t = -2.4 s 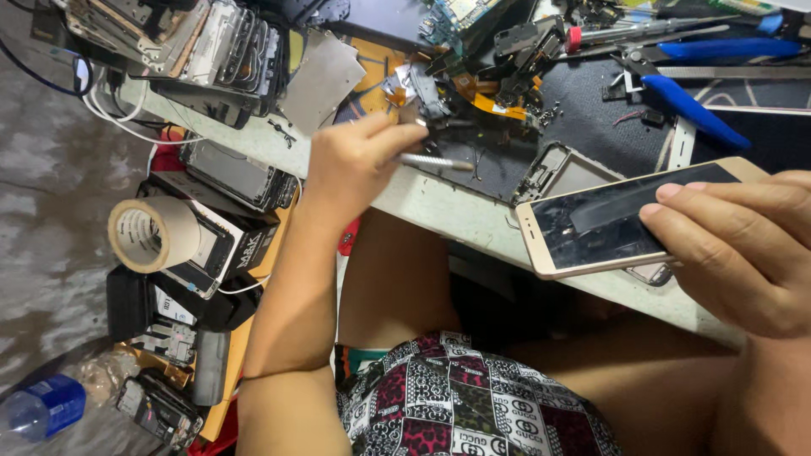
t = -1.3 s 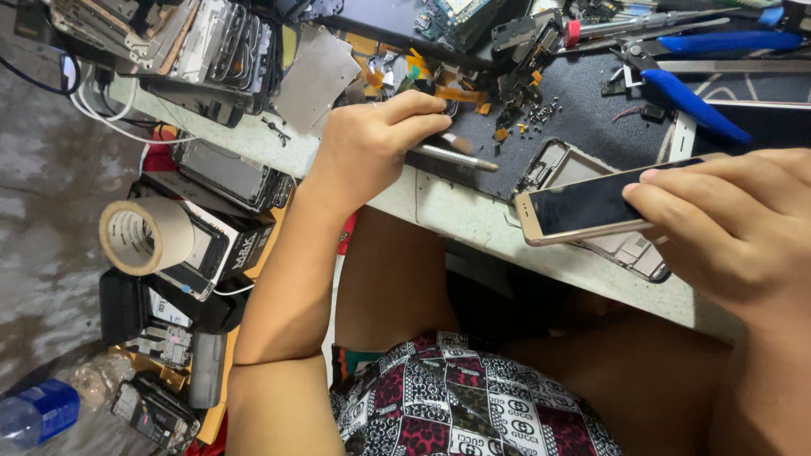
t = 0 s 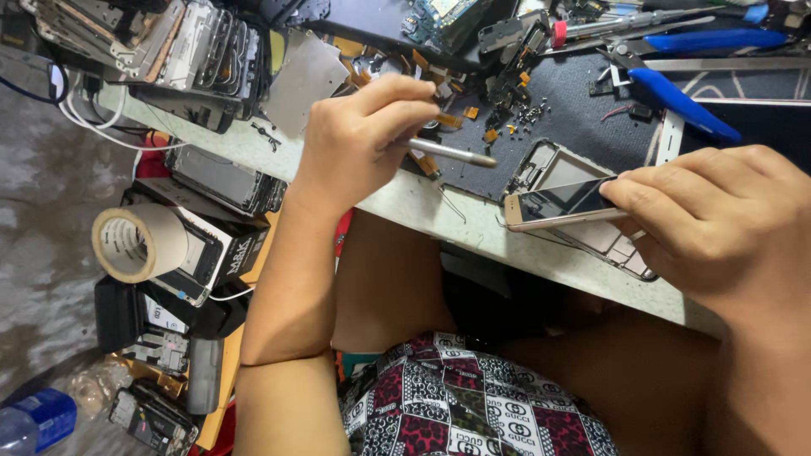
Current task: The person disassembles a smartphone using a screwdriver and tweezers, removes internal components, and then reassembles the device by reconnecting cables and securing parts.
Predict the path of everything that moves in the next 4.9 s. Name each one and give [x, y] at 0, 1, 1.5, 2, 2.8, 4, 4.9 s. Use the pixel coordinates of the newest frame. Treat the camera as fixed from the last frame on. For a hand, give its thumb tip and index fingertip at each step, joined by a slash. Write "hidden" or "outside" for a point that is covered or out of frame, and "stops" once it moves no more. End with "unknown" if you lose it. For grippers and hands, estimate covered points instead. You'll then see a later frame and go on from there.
gold smartphone: [596, 203] [587, 203] [583, 204] [577, 200] [576, 201] [576, 203] [587, 198]
silver precision screwdriver: [433, 149] [495, 62] [530, 12] [439, 155] [474, 156] [455, 129] [480, 178]
right hand: [628, 198]/[617, 189] [620, 200]/[611, 189] [624, 194]/[609, 187] [613, 199]/[601, 187] [607, 205]/[601, 186] [607, 208]/[601, 189] [626, 205]/[619, 186]

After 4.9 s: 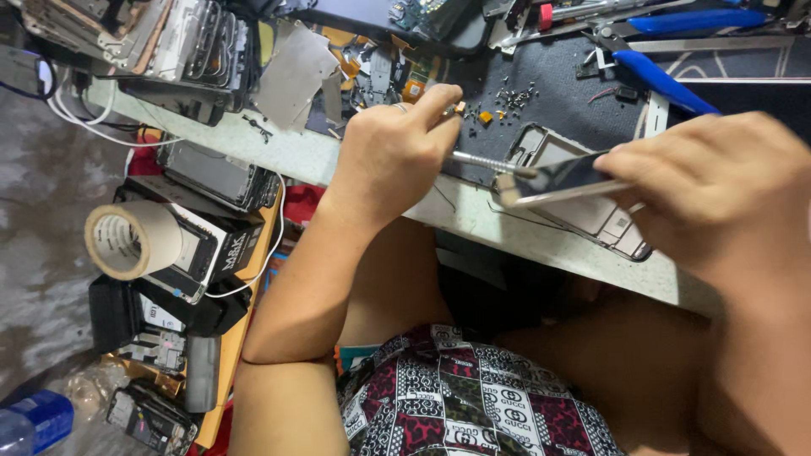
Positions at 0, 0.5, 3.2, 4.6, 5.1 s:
gold smartphone: [583, 177] [746, 84] [581, 194] [558, 179] [561, 183]
silver precision screwdriver: [475, 161] [493, 171] hidden [591, 56] [580, 88]
left hand: [442, 131]/[448, 128] [458, 144]/[466, 137] outside [537, 35]/outside [532, 75]/[570, 31]
right hand: [622, 184]/[615, 164] [714, 156]/[736, 137] [599, 188]/[612, 175] [585, 191]/[587, 175] [600, 192]/[595, 173]

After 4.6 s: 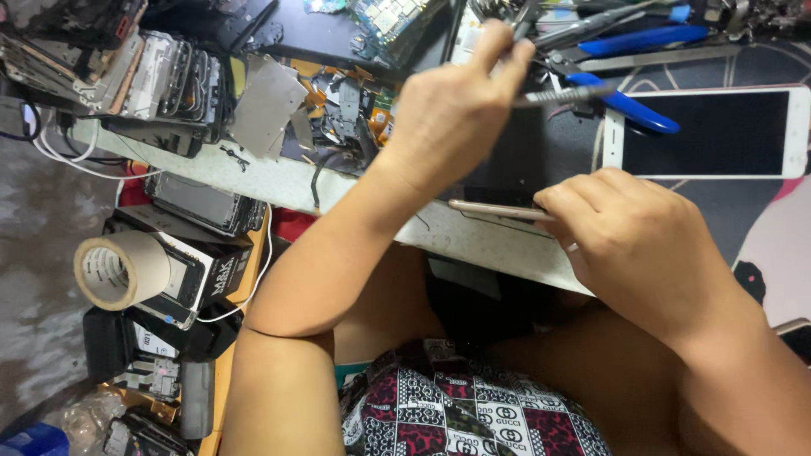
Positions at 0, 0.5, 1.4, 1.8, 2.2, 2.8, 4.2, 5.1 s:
gold smartphone: [526, 212] [529, 215] [531, 194] [527, 199] [527, 198] [526, 200] [523, 203] [516, 194]
silver precision screwdriver: [551, 98] [543, 127] [563, 47] [535, 10] outside [575, 0] outside hidden
black plastic phone part: hidden [541, 9] hidden hidden outside hidden [633, 9] [633, 9]
left hand: [501, 80]/[521, 43] [499, 116]/[530, 77] [503, 47]/[513, 31] [501, 37]/[514, 6] outside [548, 3]/outside outside [706, 29]/[706, 15]
right hand: [551, 222]/[551, 208] [565, 222]/[559, 206] [562, 211]/[550, 180] [561, 217]/[549, 185] [554, 218]/[547, 186] [564, 215]/[551, 184] [554, 220]/[546, 188] [544, 208]/[539, 185]

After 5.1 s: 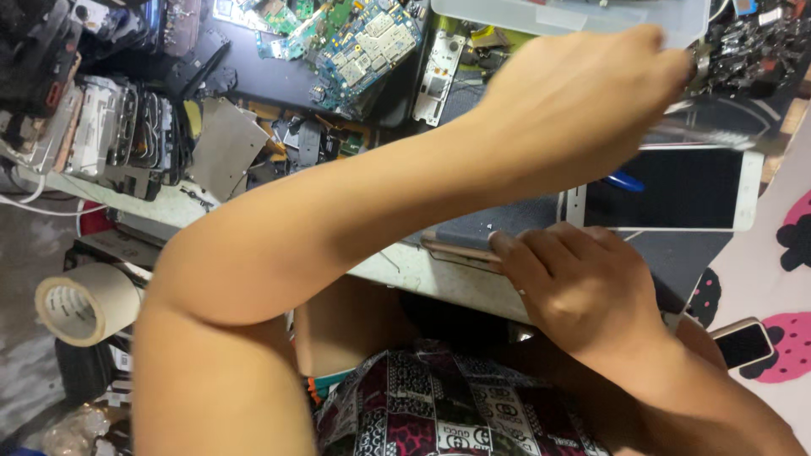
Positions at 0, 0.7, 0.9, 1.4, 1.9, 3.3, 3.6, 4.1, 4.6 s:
silver precision screwdriver: hidden [566, 129] [567, 136] [547, 67] [575, 163] [545, 121] [540, 107] [546, 130] [487, 138]
blue-handled cutters: [615, 175] [615, 175] [615, 175] [615, 175] [615, 175] [545, 63] [543, 63] [552, 86] [595, 96]
black plastic phone part: [576, 98] [576, 98] [576, 98] [579, 85] [582, 73] hidden hidden hidden hidden
left hand: [652, 93]/[652, 78] [523, 158]/[525, 100] [531, 137]/[548, 97] [508, 59]/[504, 43] [551, 135]/[531, 133] [487, 76]/[493, 67] [486, 74]/[487, 70] [508, 100]/[505, 96] [444, 124]/[437, 130]
right hand: [509, 263]/[503, 243] [524, 269]/[510, 246] [529, 275]/[512, 247] [529, 277]/[509, 242] [531, 279]/[509, 243] [529, 276]/[512, 242] stops

